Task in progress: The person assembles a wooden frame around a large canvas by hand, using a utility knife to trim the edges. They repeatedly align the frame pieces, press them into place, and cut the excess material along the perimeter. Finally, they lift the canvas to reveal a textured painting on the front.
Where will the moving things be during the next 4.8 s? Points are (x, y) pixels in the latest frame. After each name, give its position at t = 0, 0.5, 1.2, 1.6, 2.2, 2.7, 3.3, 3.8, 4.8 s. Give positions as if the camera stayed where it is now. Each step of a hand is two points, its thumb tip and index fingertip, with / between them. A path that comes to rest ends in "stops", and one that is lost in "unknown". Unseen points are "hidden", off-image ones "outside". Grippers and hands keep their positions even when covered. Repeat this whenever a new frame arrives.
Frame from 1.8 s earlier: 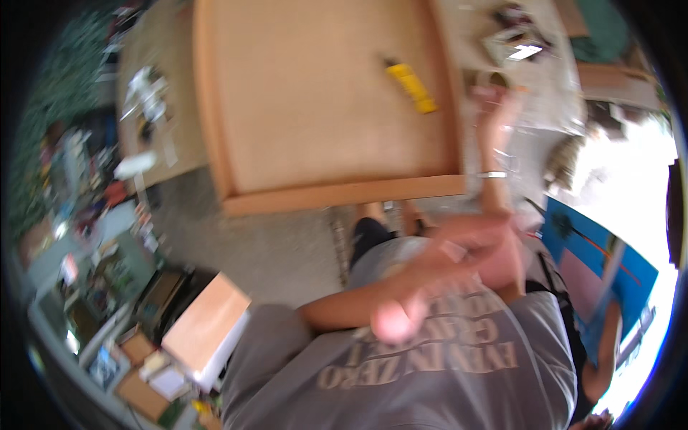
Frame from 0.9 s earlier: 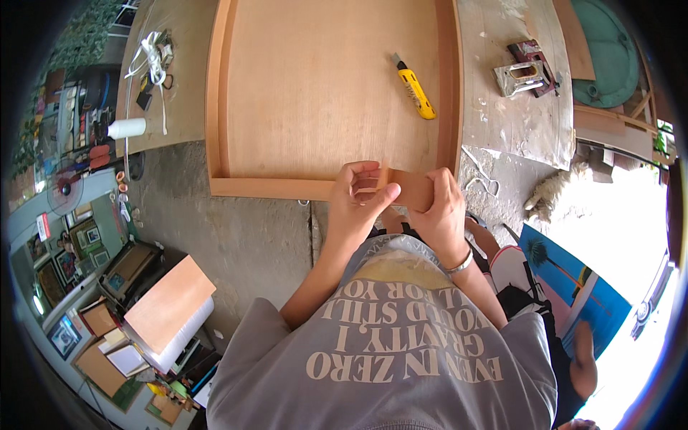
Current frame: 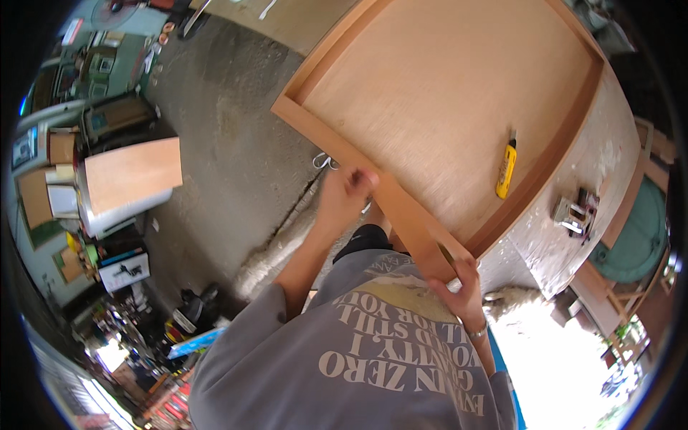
roll of brown tape: (439, 264) (488, 265) (487, 262) (486, 261) (479, 255) (486, 254) (514, 256) (511, 259) (500, 260)
left hand: (365, 172)/(363, 172) (287, 92)/(282, 95) (287, 92)/(284, 95) (289, 91)/(282, 94) (298, 54)/(291, 73) (249, 79)/(256, 84) (282, 84)/(279, 85) (287, 97)/(282, 99) (288, 91)/(285, 95)
right hand: (432, 283)/(448, 275) (478, 279)/(494, 274) (478, 270)/(496, 272) (479, 271)/(496, 272) (472, 267)/(481, 254) (479, 268)/(492, 265) (515, 255)/(523, 263) (512, 259)/(521, 267) (502, 260)/(511, 267)

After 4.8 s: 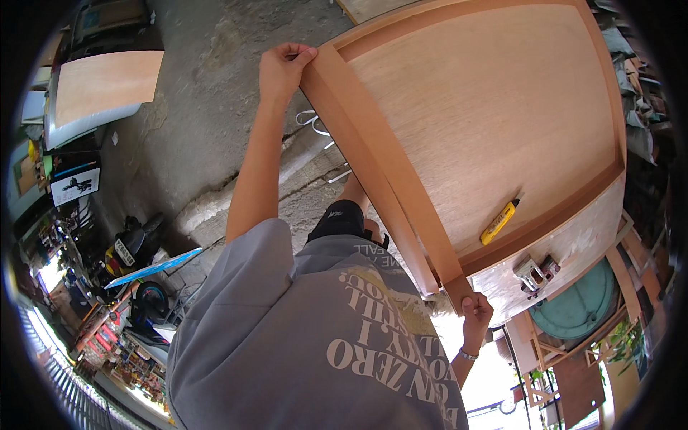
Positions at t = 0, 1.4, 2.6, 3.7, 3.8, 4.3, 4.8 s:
roll of brown tape: (461, 297) (458, 295) (450, 298) (447, 287) (447, 289) (452, 292) (452, 292)
left hand: (315, 51)/(307, 53) (320, 44)/(305, 48) (342, 7)/(322, 13) (358, 132)/(376, 93) (366, 193)/(390, 155) (421, 249)/(426, 229) (425, 270)/(423, 261)
right hand: (463, 299)/(467, 305) (457, 298)/(463, 307) (440, 298)/(450, 308) (443, 286)/(454, 283) (453, 286)/(462, 283) (448, 299)/(451, 300) (415, 275)/(415, 277)

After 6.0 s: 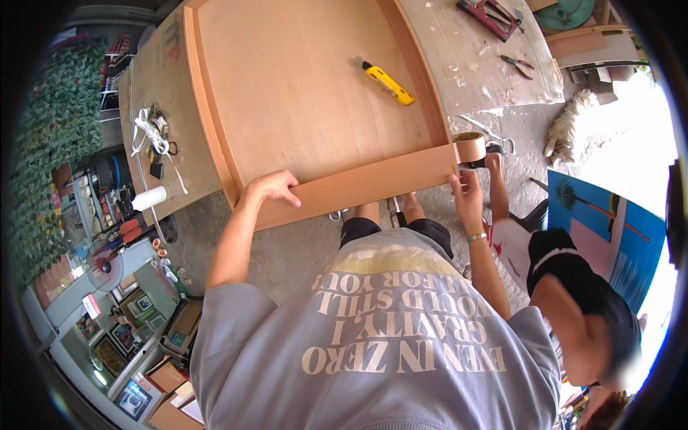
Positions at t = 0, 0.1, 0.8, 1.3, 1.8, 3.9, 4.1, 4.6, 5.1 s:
yellow utility knife: (387, 83) (387, 83) (384, 74) (495, 148) (459, 164) (513, 93) (477, 155) (458, 167) (474, 192)
left hand: (295, 207)/(295, 196) (279, 213)/(278, 202) (258, 217)/(260, 202) (416, 170)/(411, 158) (446, 130)/(429, 136) (446, 155)/(438, 151) (447, 153)/(442, 152) (444, 152)/(439, 152) (447, 148)/(444, 136)
right hand: (451, 177)/(458, 174) (455, 177)/(461, 174) (395, 93)/(406, 78) (484, 152)/(489, 139) (456, 173)/(462, 167) (507, 79)/(512, 83) (473, 168)/(480, 150) (456, 182)/(465, 168) (469, 200)/(481, 178)

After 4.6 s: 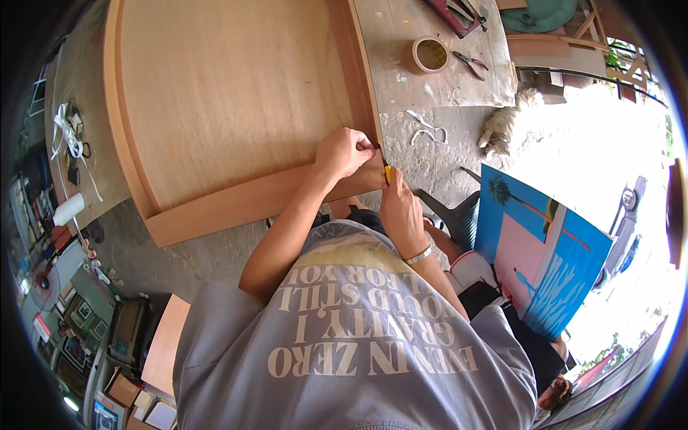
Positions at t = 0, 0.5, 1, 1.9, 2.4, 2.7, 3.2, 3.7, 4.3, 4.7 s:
yellow utility knife: (387, 172) (405, 204) (356, 190) (163, 231) (164, 233) (177, 256) (167, 135) stops
left hand: (372, 152)/(367, 151) (376, 149)/(373, 135) (176, 237)/(141, 232) (147, 191)/(141, 169) (153, 189)/(152, 166) (153, 189)/(153, 165) (175, 239)/(161, 206) (149, 223)/(137, 205) (248, 219)/(232, 174) (250, 216)/(220, 167)
right hand: (384, 187)/(394, 171) (398, 210)/(413, 187) (358, 192)/(366, 168) (166, 237)/(170, 224) (167, 238)/(170, 227) (183, 267)/(184, 251) (176, 142)/(173, 127) (177, 250)/(172, 241) (331, 206)/(325, 195) (375, 193)/(380, 183)

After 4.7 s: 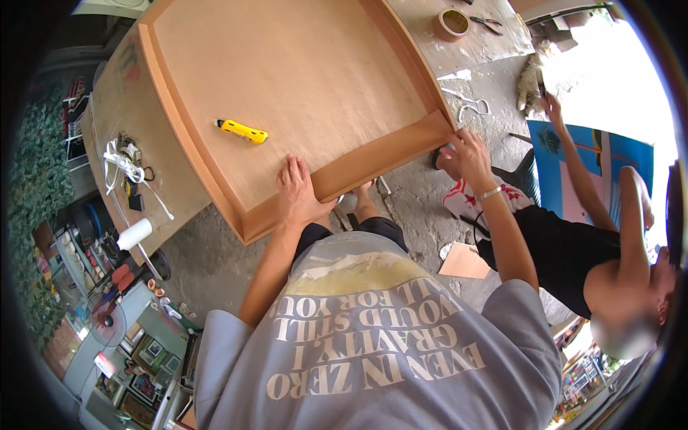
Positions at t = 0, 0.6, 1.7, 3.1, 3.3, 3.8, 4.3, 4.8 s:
left hand: (336, 199)/(299, 158) (334, 196)/(300, 159) (351, 194)/(321, 153) (352, 197)/(321, 156) (350, 195)/(319, 154) (339, 196)/(310, 155) stops
right hand: (446, 151)/(448, 140) (420, 164)/(420, 155) (342, 231)/(343, 218) (283, 242)/(286, 231) (332, 246)/(328, 242) (350, 199)/(342, 190) (455, 145)/(446, 136) (360, 193)/(352, 181)

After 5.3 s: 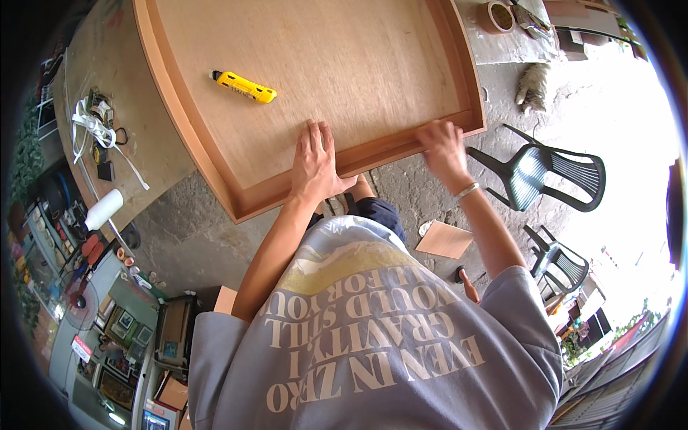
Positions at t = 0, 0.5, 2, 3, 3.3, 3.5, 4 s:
large wooden frame with backing board: (310, 70) (310, 70) (310, 70) (310, 70) (310, 70) (310, 70) (285, 68)
left hand: (351, 173)/(324, 122) (349, 173)/(323, 122) (355, 170)/(337, 128) (361, 169)/(344, 129) (360, 172)/(337, 130) (332, 180)/(324, 144) (256, 196)/(248, 194)
right hand: (426, 150)/(419, 133) (450, 138)/(441, 127) (340, 202)/(346, 198) (251, 225)/(255, 205) (260, 226)/(268, 211) (360, 192)/(362, 186) (410, 138)/(443, 140)

